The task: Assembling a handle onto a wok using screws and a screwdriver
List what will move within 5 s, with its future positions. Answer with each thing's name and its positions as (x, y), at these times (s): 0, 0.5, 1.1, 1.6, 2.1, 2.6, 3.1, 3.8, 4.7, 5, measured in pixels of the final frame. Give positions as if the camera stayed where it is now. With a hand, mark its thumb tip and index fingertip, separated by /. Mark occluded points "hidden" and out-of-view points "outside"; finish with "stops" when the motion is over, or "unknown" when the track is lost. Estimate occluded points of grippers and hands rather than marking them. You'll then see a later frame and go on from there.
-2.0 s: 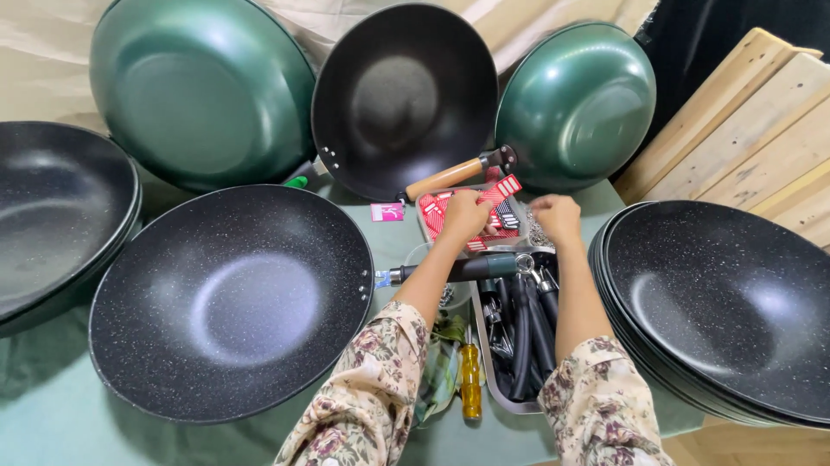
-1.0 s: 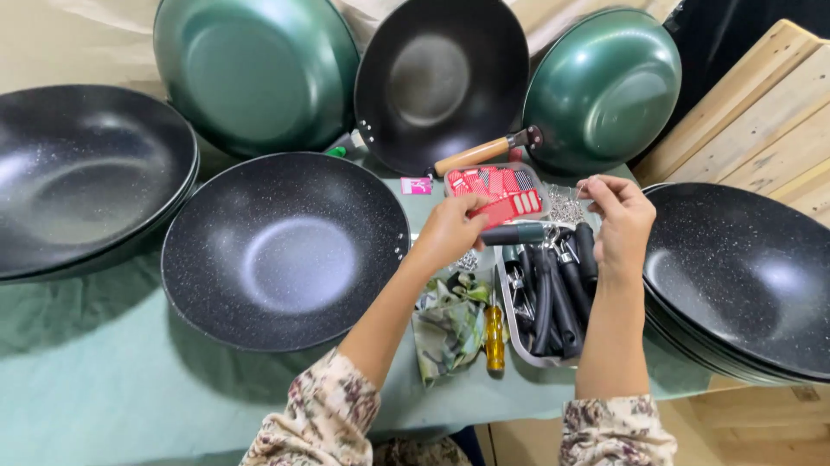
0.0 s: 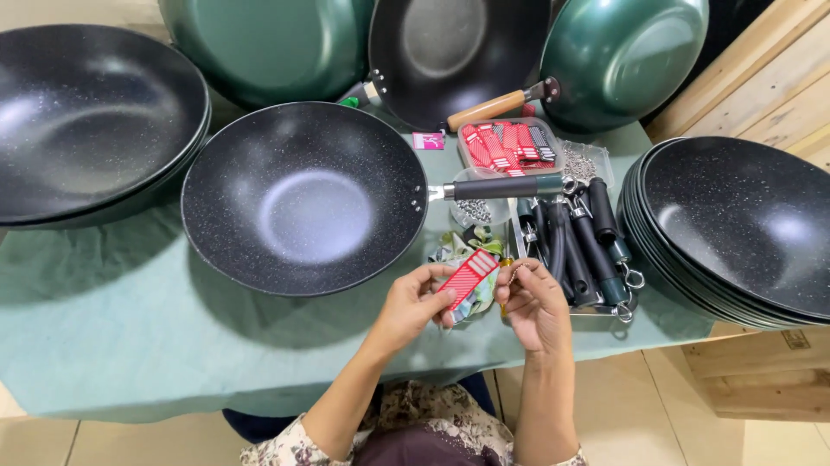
red and white striped tag: (467, 277) (581, 148) (554, 134) (552, 134) (542, 129) (547, 131) (547, 136) (543, 137) (491, 237) (483, 269)
short silver ball chain: (510, 274) (609, 149) hidden hidden hidden hidden hidden hidden hidden hidden
left hand: (454, 294)/(457, 274) (565, 165)/(570, 146) (537, 143)/(543, 131) (533, 145)/(539, 133) (525, 140)/(529, 126) (529, 142)/(534, 129) (533, 145)/(538, 134) (528, 147)/(534, 133) (479, 252)/(479, 231) (463, 278)/(471, 252)
right hand: (524, 272)/(517, 268) (613, 147)/(611, 147) (566, 171)/(557, 169) (578, 148)/(575, 147) (617, 100)/(616, 102) (599, 119)/(597, 120) (588, 158)/(586, 158) (601, 130)/(600, 124) (516, 230)/(509, 223) (500, 254)/(499, 260)

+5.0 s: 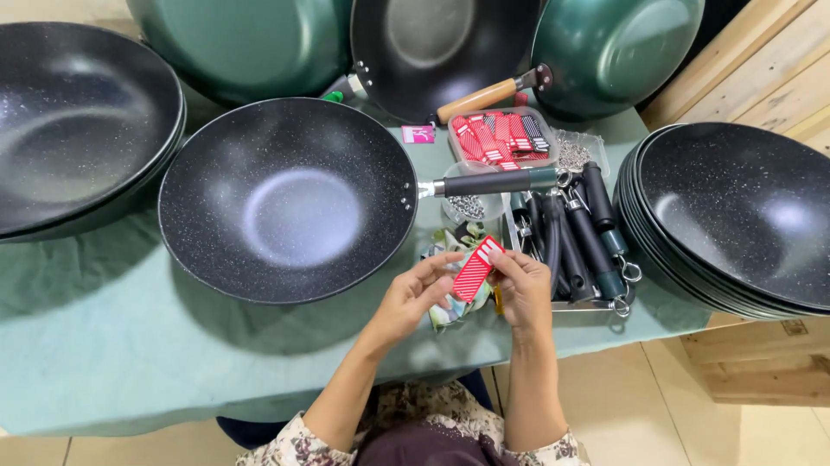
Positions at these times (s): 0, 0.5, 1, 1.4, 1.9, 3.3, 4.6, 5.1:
red and white striped tag: (475, 269) (472, 280) (436, 286) (440, 294) (441, 293) (448, 292) (440, 290) (440, 295)
short silver ball chain: hidden hidden (459, 260) hidden hidden (448, 279) hidden hidden
left hand: (454, 281)/(461, 253) (468, 302)/(477, 292) (436, 270)/(438, 257) (437, 275)/(439, 261) (436, 276)/(440, 263) (436, 276)/(441, 263) (450, 288)/(443, 267) (442, 288)/(443, 270)
right hand: (493, 253)/(491, 259) (483, 259)/(482, 272) (476, 265)/(473, 248) (452, 267)/(433, 254) (456, 284)/(442, 268) (459, 265)/(452, 253) (461, 270)/(453, 260) (446, 282)/(445, 277)

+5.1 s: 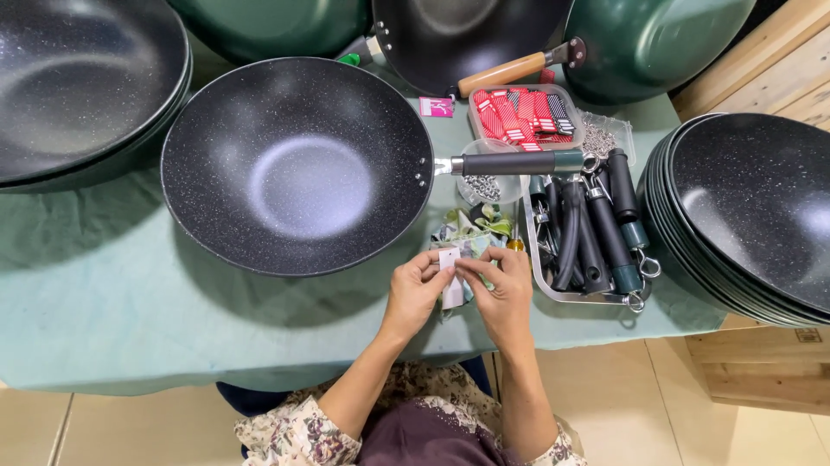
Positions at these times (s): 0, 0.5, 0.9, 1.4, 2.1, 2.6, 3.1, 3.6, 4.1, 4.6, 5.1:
red and white striped tag: (451, 278) (455, 281) (457, 280) (453, 265) (448, 268) (450, 267) (448, 267) (450, 266) (448, 267) (447, 274) (440, 295)
short silver ball chain: hidden (464, 272) (461, 279) (460, 272) (474, 255) (453, 252) hidden hidden hidden (453, 257) (453, 269)
left hand: (454, 271)/(456, 254) (450, 276)/(455, 254) (451, 277)/(454, 257) (449, 264)/(451, 246) (443, 268)/(448, 242) (446, 269)/(450, 242) (448, 269)/(452, 242) (439, 275)/(450, 247) (440, 256)/(450, 244) (445, 262)/(456, 254) (448, 273)/(452, 265)
right hand: (460, 266)/(459, 261) (465, 262)/(462, 244) (468, 246)/(463, 228) (473, 270)/(469, 299) (491, 247)/(490, 240) (461, 250)/(459, 244) (452, 251)/(455, 245) (455, 251)/(455, 247) (455, 253)/(455, 249) (458, 261)/(457, 258) (460, 273)/(456, 270)

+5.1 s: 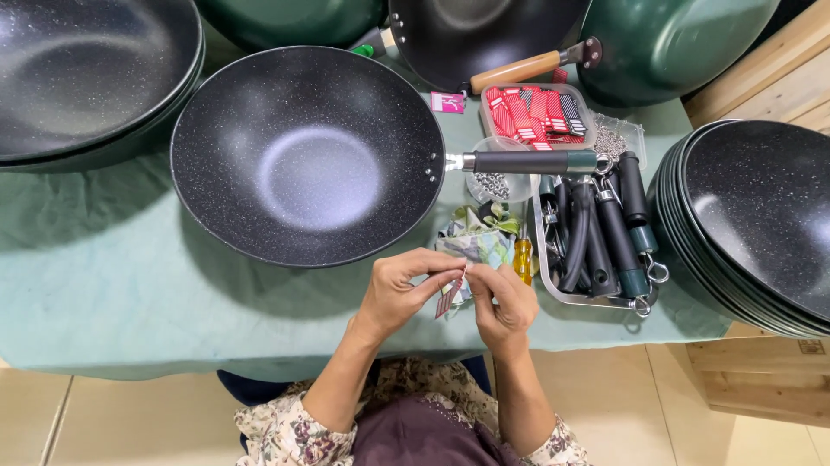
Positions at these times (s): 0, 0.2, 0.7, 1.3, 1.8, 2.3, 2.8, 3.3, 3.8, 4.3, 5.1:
red and white striped tag: (450, 293) (449, 294) (459, 271) hidden hidden (561, 198) (565, 179) (561, 179) (562, 180) (561, 179) (563, 202)
short silver ball chain: (464, 267) (468, 268) (459, 256) (544, 208) (580, 189) (583, 165) (589, 154) (587, 154) (585, 151) (580, 154) hidden
left hand: (459, 271)/(464, 262) (462, 277)/(467, 268) (458, 260)/(456, 259) (536, 203)/(531, 200) (554, 183)/(548, 182) (562, 169)/(555, 166) (573, 137)/(568, 129) (571, 145)/(565, 137) (569, 148)/(560, 140) (567, 154)/(560, 147) (587, 159)/(579, 155)
right hand: (470, 271)/(467, 268) (471, 275)/(469, 272) (466, 264)/(464, 257) (547, 219)/(548, 209) (597, 194)/(596, 187) (591, 168)/(600, 158) (594, 169)/(605, 151) (599, 172)/(603, 147) (587, 180)/(609, 148) (584, 174)/(594, 162) (594, 161)/(595, 157)

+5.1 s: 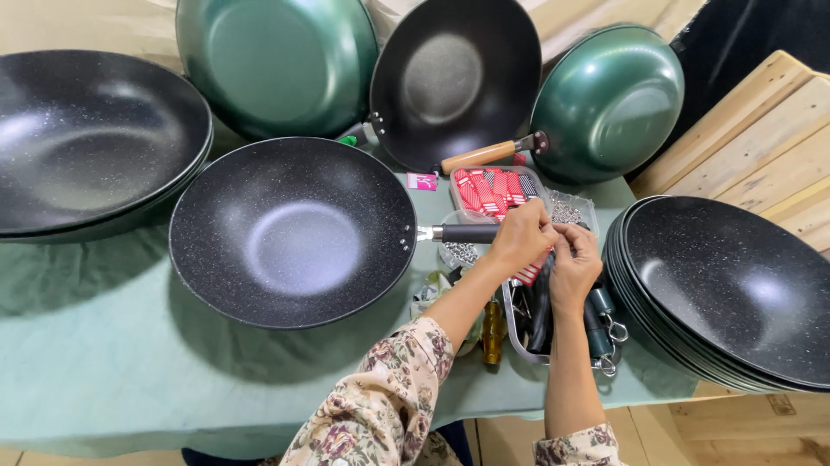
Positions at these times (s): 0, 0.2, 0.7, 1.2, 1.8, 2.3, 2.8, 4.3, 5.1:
red and white striped tag: (532, 267) (539, 259) (530, 260) (547, 236) (529, 259) stops
left hand: (549, 228)/(542, 225) (547, 221)/(542, 220) (555, 224)/(554, 222) (548, 218)/(562, 185) (547, 223)/(551, 183) (546, 225)/(545, 221) (541, 225)/(538, 225) stops
right hand: (555, 230)/(555, 226) (559, 232)/(556, 225) (560, 234)/(559, 224) (550, 227)/(564, 209) (550, 228)/(550, 222) (553, 224)/(553, 222) (553, 230)/(551, 220) (551, 227)/(568, 214) (550, 230)/(560, 212)

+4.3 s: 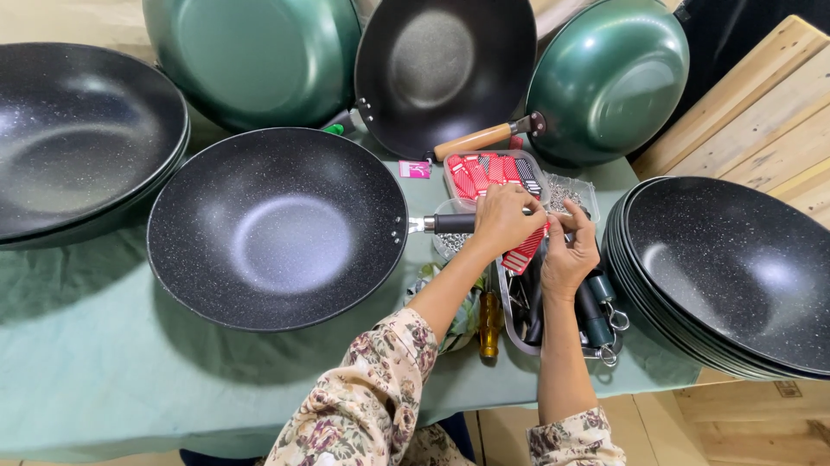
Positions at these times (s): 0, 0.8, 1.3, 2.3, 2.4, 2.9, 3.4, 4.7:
red and white striped tag: (524, 250) (524, 245) (524, 250) (523, 245) (524, 243) (528, 246) (515, 264) (523, 250)
short silver ball chain: (550, 214) (547, 215) (546, 215) (546, 215) (546, 213) (547, 214) (539, 233) (539, 233)
left hand: (542, 211)/(539, 215) (540, 209)/(536, 215) (539, 210)/(537, 212) (540, 213)/(534, 215) (541, 211)/(535, 213) (542, 209)/(537, 208) (517, 212)/(513, 210) (451, 255)/(455, 250)
right hand: (550, 214)/(568, 201) (549, 218)/(559, 199) (551, 215)/(576, 201) (546, 215)/(566, 199) (547, 217)/(568, 201) (551, 216)/(574, 198) (558, 217)/(566, 203) (518, 269)/(524, 257)

